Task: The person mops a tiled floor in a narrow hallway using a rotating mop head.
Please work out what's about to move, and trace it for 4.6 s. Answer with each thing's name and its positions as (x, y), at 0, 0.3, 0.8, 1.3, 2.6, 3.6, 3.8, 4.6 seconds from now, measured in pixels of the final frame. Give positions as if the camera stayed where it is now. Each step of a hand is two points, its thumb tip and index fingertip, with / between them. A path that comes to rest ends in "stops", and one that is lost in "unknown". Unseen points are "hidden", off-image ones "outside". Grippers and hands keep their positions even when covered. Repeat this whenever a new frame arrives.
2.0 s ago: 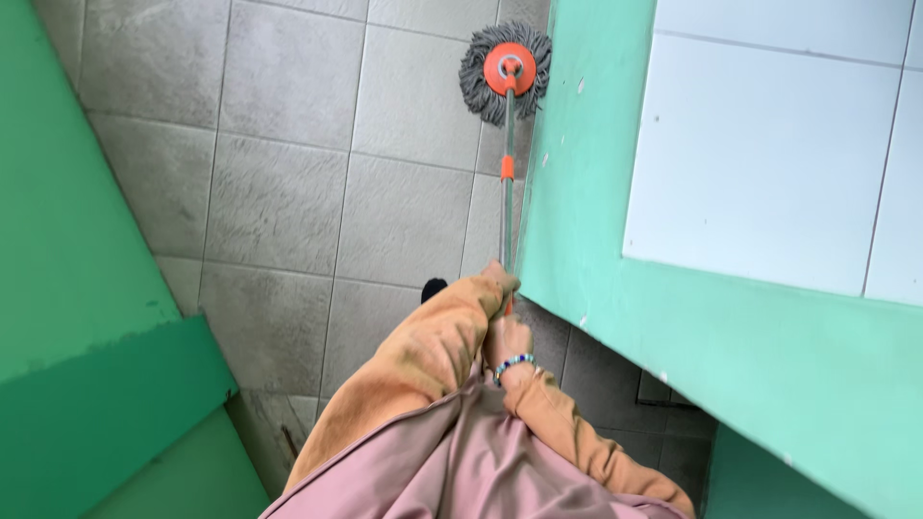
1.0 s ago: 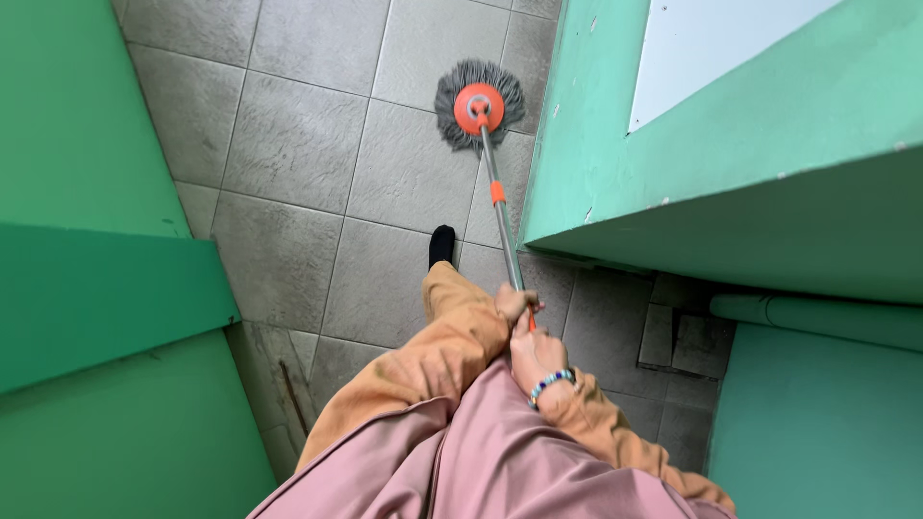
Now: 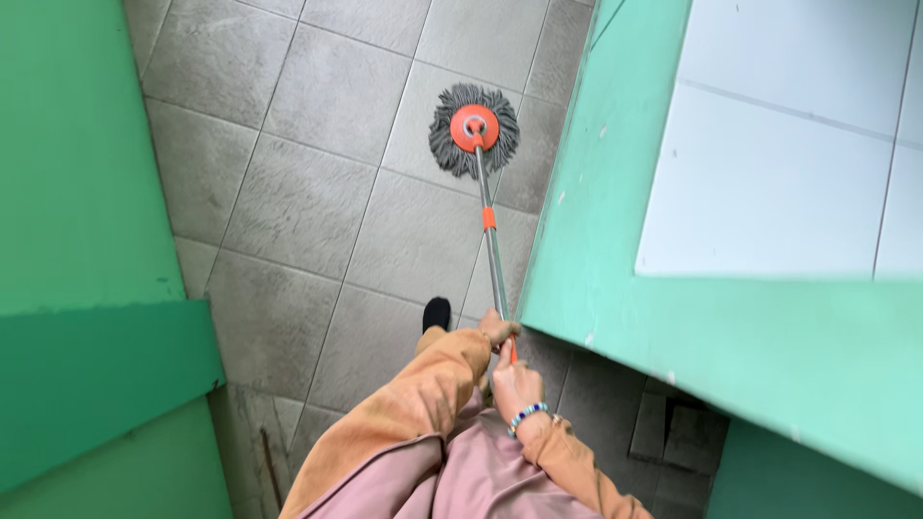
orange and gray spin mop: (489, 218) (470, 127) (457, 140) (437, 278) (400, 131) (377, 345) (377, 390) (304, 290)
left hand: (517, 327)/(505, 322) (500, 234)/(490, 237) (496, 245)/(483, 240) (486, 374)/(480, 374) (447, 229)/(438, 232) (457, 414)/(452, 402) (466, 452)/(462, 440) (396, 366)/(385, 360)
right hand: (510, 374)/(513, 338) (487, 272)/(487, 273) (483, 285)/(487, 260) (478, 432)/(479, 399) (445, 268)/(449, 269) (460, 480)/(452, 448) outside/(457, 491) (389, 425)/(380, 393)

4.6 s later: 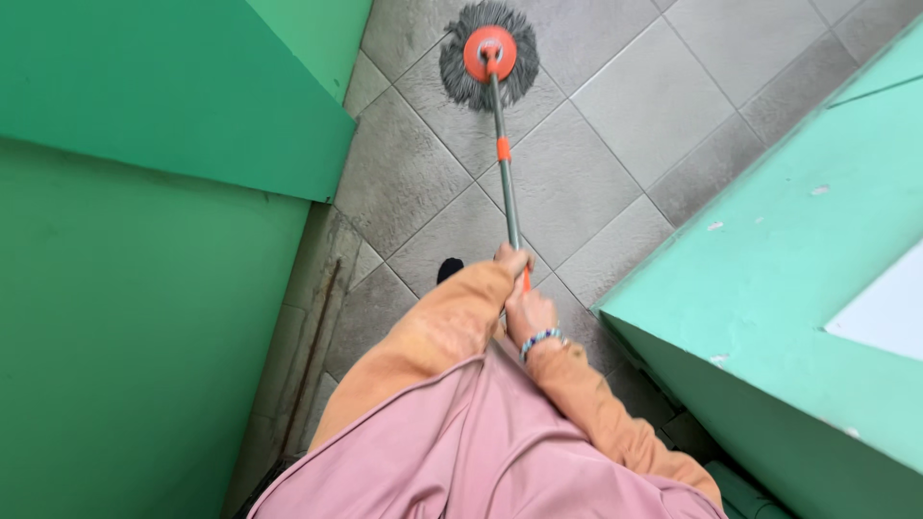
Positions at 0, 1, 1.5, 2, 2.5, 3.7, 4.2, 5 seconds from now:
orange and gray spin mop: (503, 150) (457, 218) (450, 296) (434, 226) (410, 109) (496, 311) (516, 185) (503, 166)
left hand: (530, 264)/(518, 254) (499, 316)/(496, 310) (484, 394)/(479, 380) (468, 328)/(454, 328) (443, 212)/(435, 219) (514, 398)/(509, 402) (531, 291)/(527, 297) (523, 262)/(520, 265)
right hand: (518, 305)/(525, 275) (483, 364)/(488, 345) (475, 456)/(476, 424) (447, 388)/(450, 363) (412, 263)/(423, 245) (493, 469)/(509, 440) (507, 341)/(516, 312) (500, 307)/(510, 286)

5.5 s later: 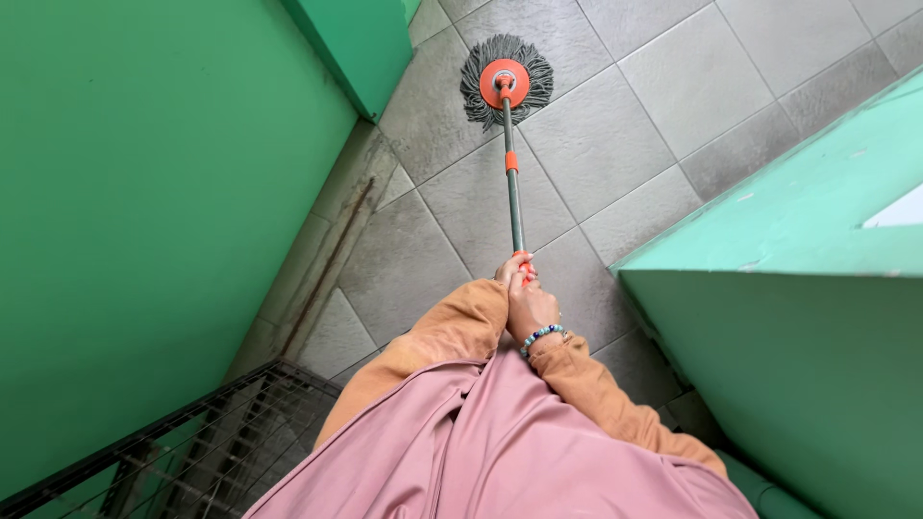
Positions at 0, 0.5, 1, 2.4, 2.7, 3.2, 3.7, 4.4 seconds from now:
orange and gray spin mop: (511, 161) (446, 217) (407, 239) (421, 159) (409, 240) (404, 235) (390, 240) (379, 262)
left hand: (533, 251)/(529, 261) (474, 298)/(472, 306) (421, 335)/(429, 343) (435, 271)/(446, 280) (429, 334)/(441, 341) (439, 312)/(442, 322) (400, 340)/(413, 347) (371, 406)/(360, 410)
right hand: (516, 294)/(524, 273) (460, 356)/(469, 329) (397, 384)/(408, 355) (419, 301)/(422, 275) (410, 383)/(413, 359) (398, 378)/(418, 348) (372, 411)/(380, 367) (359, 371)/(369, 383)

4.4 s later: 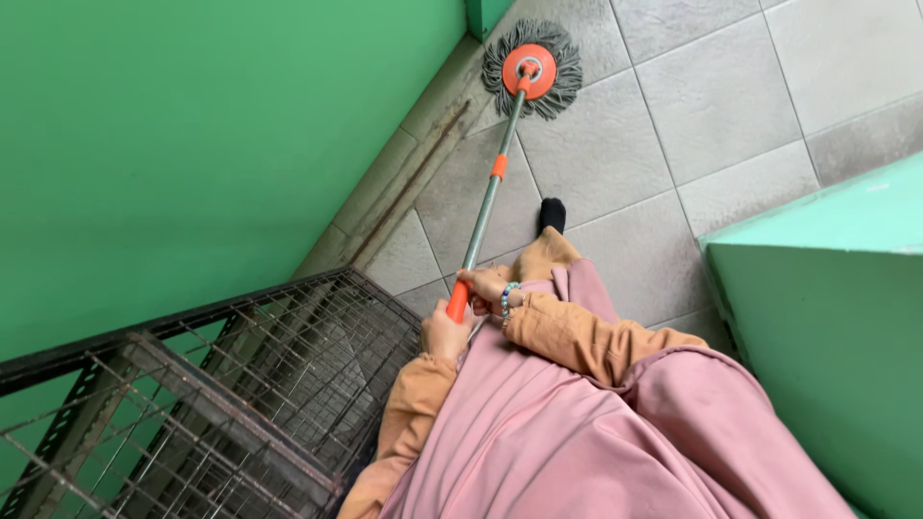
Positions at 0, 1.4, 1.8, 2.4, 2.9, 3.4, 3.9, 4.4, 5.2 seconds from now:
orange and gray spin mop: (499, 166) (519, 130) (494, 221) (524, 92) outside (577, 179) (566, 262) (608, 138) (584, 141)
left hand: (468, 308)/(453, 311) (505, 283)/(492, 281) (488, 389)/(469, 375) (506, 251)/(494, 231) (571, 145)/(553, 121) (538, 326)/(518, 309) (537, 419)/(514, 413) (611, 302)/(589, 297) (569, 298)/(554, 296)
right hand: (457, 273)/(464, 287) (482, 238)/(508, 236) (462, 329)/(476, 323) (491, 195)/(494, 195) (554, 95)/(558, 97) (523, 271)/(527, 281) (510, 361)/(523, 368) (569, 252)/(596, 243) (537, 252)/(541, 252)

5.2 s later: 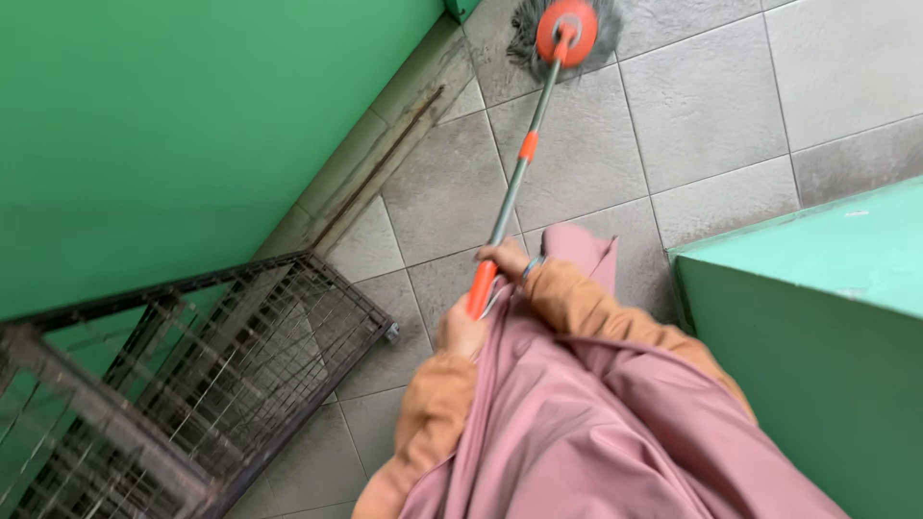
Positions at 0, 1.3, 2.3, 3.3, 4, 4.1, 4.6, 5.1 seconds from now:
orange and gray spin mop: (528, 146) (701, 113) (562, 297) (812, 211) (600, 264) (550, 282) (511, 322) (532, 369)
left hand: (492, 309)/(480, 304) (600, 245)/(597, 225) (416, 396)/(426, 371) (680, 278)/(680, 265) (477, 387)/(468, 356) (440, 430)/(427, 406) (493, 510)/(483, 460) outside/(517, 518)
right hand: (478, 255)/(484, 255) (607, 198)/(603, 208) (465, 326)/(455, 335) (707, 240)/(694, 246) (490, 313)/(510, 317) (459, 336)/(476, 339) (476, 373)/(479, 371) (522, 467)/(541, 439)

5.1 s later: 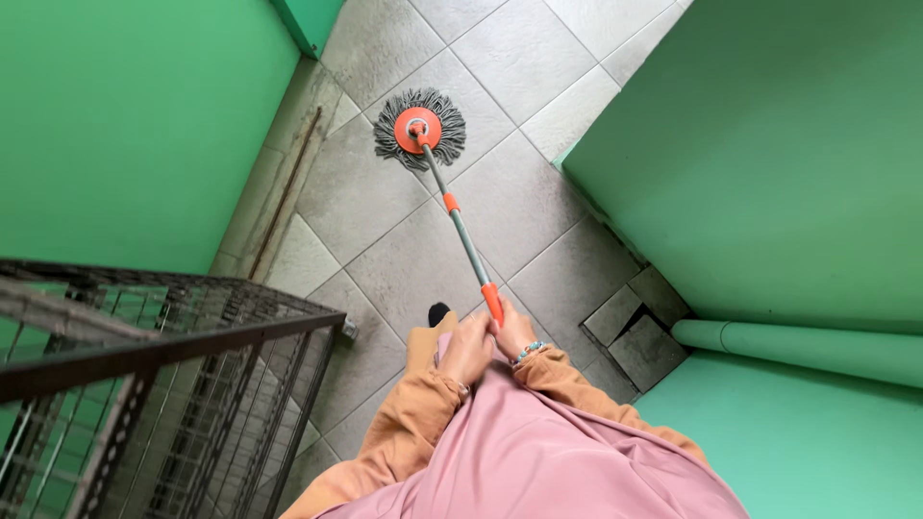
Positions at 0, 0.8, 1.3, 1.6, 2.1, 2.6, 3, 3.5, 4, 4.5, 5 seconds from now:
orange and gray spin mop: (450, 203) (464, 306) (445, 289) (422, 262) (402, 258) (409, 265) (441, 324) (523, 458) (528, 464) (568, 362) (572, 344)
left hand: (488, 333)/(491, 328) (532, 368)/(533, 378) (509, 354)/(504, 356) (469, 344)/(459, 342) (420, 337)/(414, 341) (426, 345)/(416, 339) (441, 402)/(436, 398) outside outside (535, 439)/(526, 431) (539, 427)/(532, 419)
right hand: (493, 322)/(498, 292) (543, 466)/(545, 423) (506, 429)/(508, 395) (453, 402)/(458, 369) (397, 416)/(417, 369) (403, 406)/(412, 385) (422, 489)/(426, 458) outside outside outside/(533, 487) (492, 483)/(533, 461)

